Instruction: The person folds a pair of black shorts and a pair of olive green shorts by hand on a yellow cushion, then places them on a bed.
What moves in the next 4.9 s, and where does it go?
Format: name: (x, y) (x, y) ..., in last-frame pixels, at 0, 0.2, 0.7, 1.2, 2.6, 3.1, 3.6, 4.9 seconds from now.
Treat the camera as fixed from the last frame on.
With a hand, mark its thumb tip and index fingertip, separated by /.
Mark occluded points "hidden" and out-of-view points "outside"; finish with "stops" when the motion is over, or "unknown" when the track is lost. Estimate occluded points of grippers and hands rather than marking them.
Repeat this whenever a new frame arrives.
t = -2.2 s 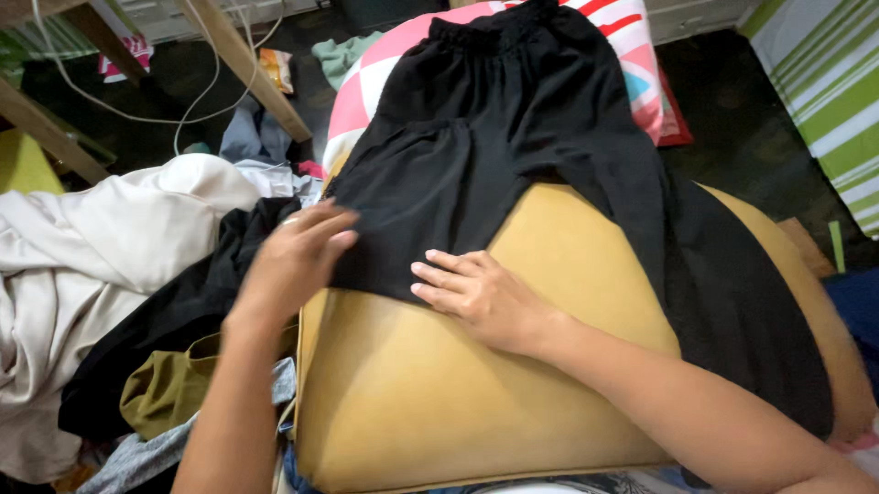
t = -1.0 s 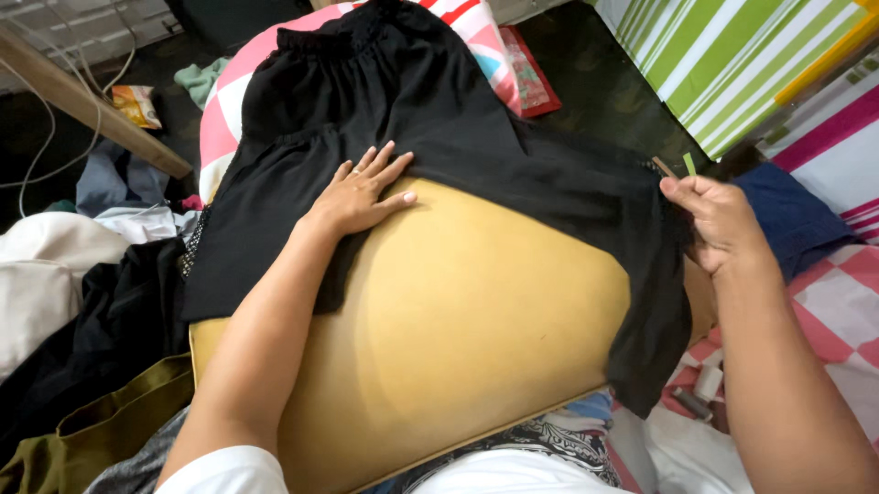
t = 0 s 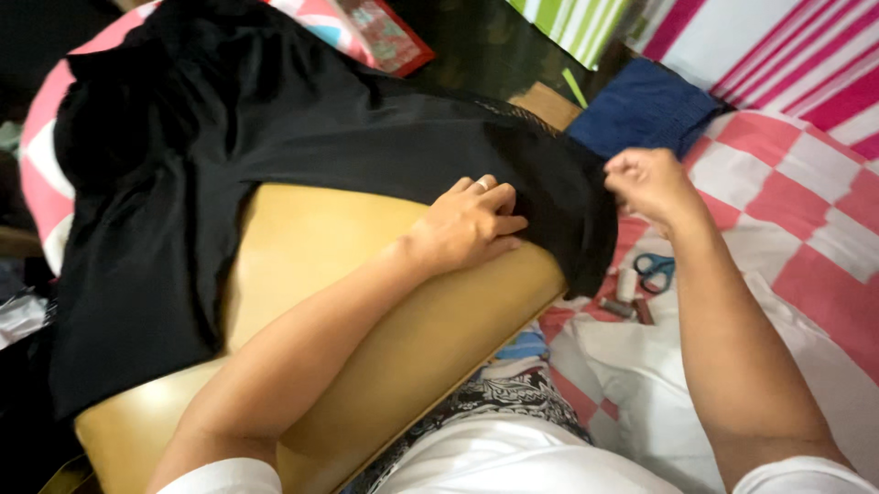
black shorts with elastic waistband: (268, 144) (272, 147) (284, 148) (289, 137) (300, 146) (306, 140) (307, 132) (347, 165)
left hand: (513, 248)/(519, 228) (537, 256)/(545, 234) (557, 213)/(562, 203) (548, 234)/(585, 204) (594, 231)/(606, 204) (610, 212)/(634, 153) (601, 92)/(621, 96) (379, 72)/(384, 67)
right hand: (605, 183)/(603, 178) (602, 186)/(601, 183) (667, 191)/(654, 153) (644, 193)/(638, 146) (653, 196)/(640, 172) (692, 154)/(688, 134) (735, 136)/(723, 93) (688, 158)/(663, 167)

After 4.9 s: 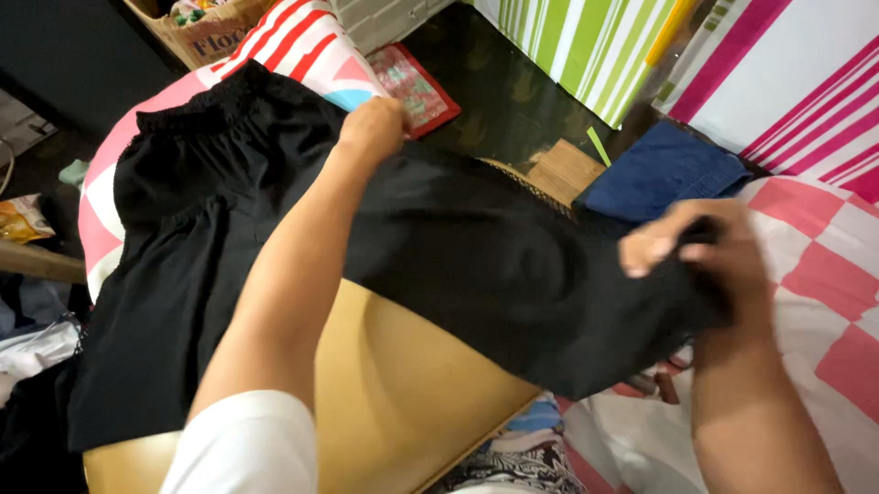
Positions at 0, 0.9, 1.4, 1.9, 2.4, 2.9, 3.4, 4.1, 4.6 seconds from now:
black shorts with elastic waistband: (364, 226) (371, 226) (306, 208) (332, 204) (304, 190) (328, 216) (248, 192) (219, 248) (231, 285)
left hand: (403, 135)/(409, 131) (414, 121)/(424, 90) (486, 229)/(481, 219) (422, 74)/(432, 64) (291, 96)/(303, 79) (352, 149)/(305, 113) (273, 255)/(266, 224) (135, 434)/(125, 418) outside
right hand: (694, 257)/(670, 260) (475, 317)/(476, 306) (499, 229)/(509, 215) (539, 186)/(533, 187) (503, 163)/(501, 159) (477, 161)/(482, 163) (451, 215)/(424, 181) (413, 261)/(378, 253) (443, 323)/(400, 311)

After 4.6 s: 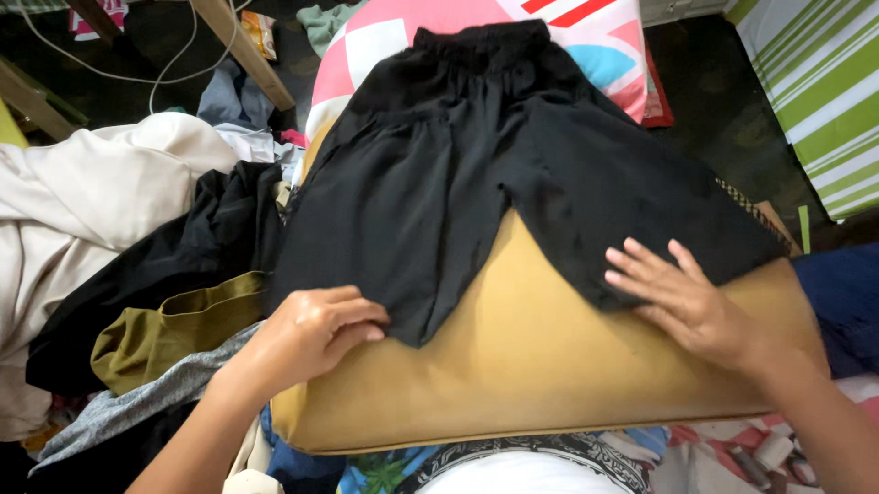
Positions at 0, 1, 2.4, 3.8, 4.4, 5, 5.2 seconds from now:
black shorts with elastic waistband: (501, 172) (512, 206) (516, 199) (496, 167) (519, 196) stops
left hand: (377, 331)/(383, 317) (433, 280)/(423, 203) (624, 344)/(625, 313) (644, 209)/(648, 143) (590, 376)/(648, 284) (641, 339)/(655, 325) (652, 323)/(649, 331)
right hand: (641, 311)/(610, 277) (605, 316)/(602, 250) (776, 259)/(791, 266) (772, 270)/(782, 274) (724, 284)/(711, 255) (732, 341)/(708, 255) (764, 334)/(731, 280)

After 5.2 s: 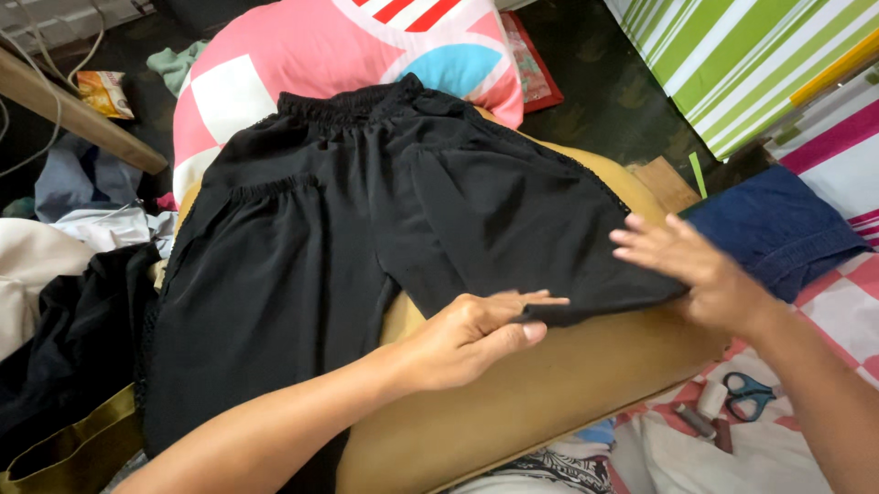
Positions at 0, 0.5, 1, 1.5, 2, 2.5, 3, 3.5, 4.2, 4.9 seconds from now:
black shorts with elastic waistband: (398, 233) (407, 247) (395, 229) (386, 222) (381, 237) (413, 293) (397, 249) (399, 254) (417, 209) (416, 196)
left hand: (537, 340)/(544, 341) (550, 387)/(579, 370) (465, 217)/(496, 250) (459, 251)/(447, 213) (501, 267)/(476, 197) (443, 252)/(426, 200) (235, 266)/(214, 235) (175, 394)/(142, 381) (224, 228)/(217, 191) (232, 221)/(187, 172)
right hand: (660, 301)/(618, 259) (706, 251)/(694, 255) (689, 153)/(663, 147) (614, 194)/(623, 166) (504, 234)/(491, 184) (534, 234)/(529, 170) (333, 439)/(266, 360) (333, 467)/(250, 454) (380, 247)/(372, 239) (407, 243)/(423, 167)

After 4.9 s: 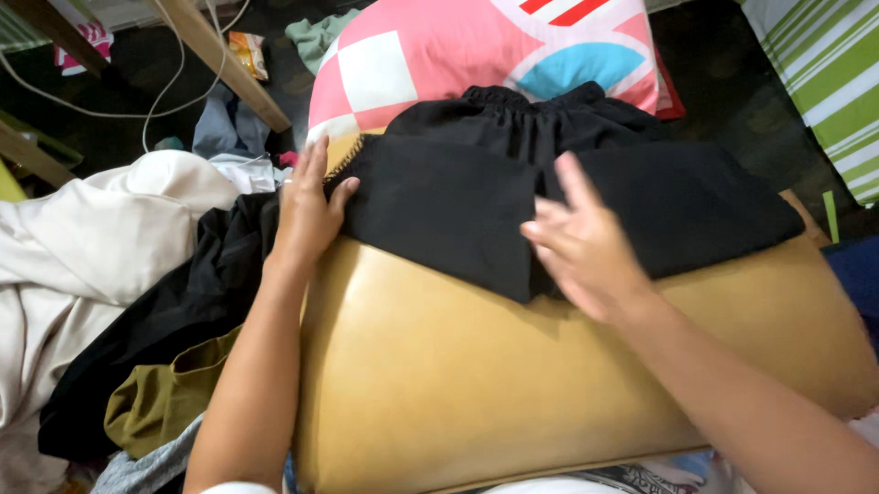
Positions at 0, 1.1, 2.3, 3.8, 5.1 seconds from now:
black shorts with elastic waistband: (543, 185) (547, 272) (580, 250) (682, 275) (651, 280)
left hand: (356, 183)/(326, 131) (451, 368)/(443, 327) (328, 248)/(313, 233) (692, 331)/(706, 266) (603, 244)/(562, 213)
right hand: (531, 230)/(557, 157) (635, 425)/(606, 346) (508, 353)/(507, 270) (747, 206)/(691, 214) (744, 253)/(757, 229)

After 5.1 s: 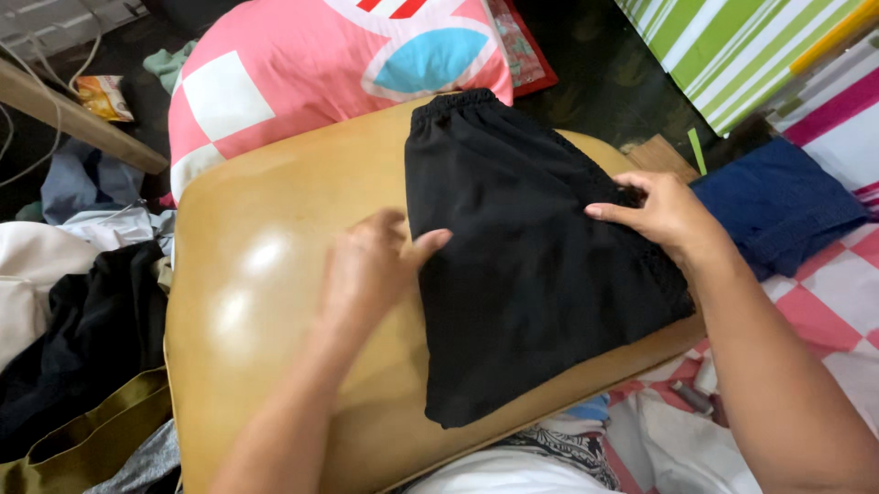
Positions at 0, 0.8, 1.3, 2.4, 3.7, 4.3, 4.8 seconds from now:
black shorts with elastic waistband: (529, 254) (534, 259) (517, 266) (487, 229) (450, 204) (482, 222) (484, 197)
left hand: (443, 234)/(405, 210) (478, 249)/(469, 247) (451, 268)/(418, 248) (420, 247)/(394, 209) (506, 251)/(505, 212) (514, 268)/(501, 186) (512, 270)/(509, 215)
right hand: (595, 213)/(608, 188) (575, 223)/(580, 212) (597, 237)/(586, 214) (562, 197)/(542, 170) (585, 183)/(635, 136) (523, 202)/(506, 179) (584, 196)/(602, 197)

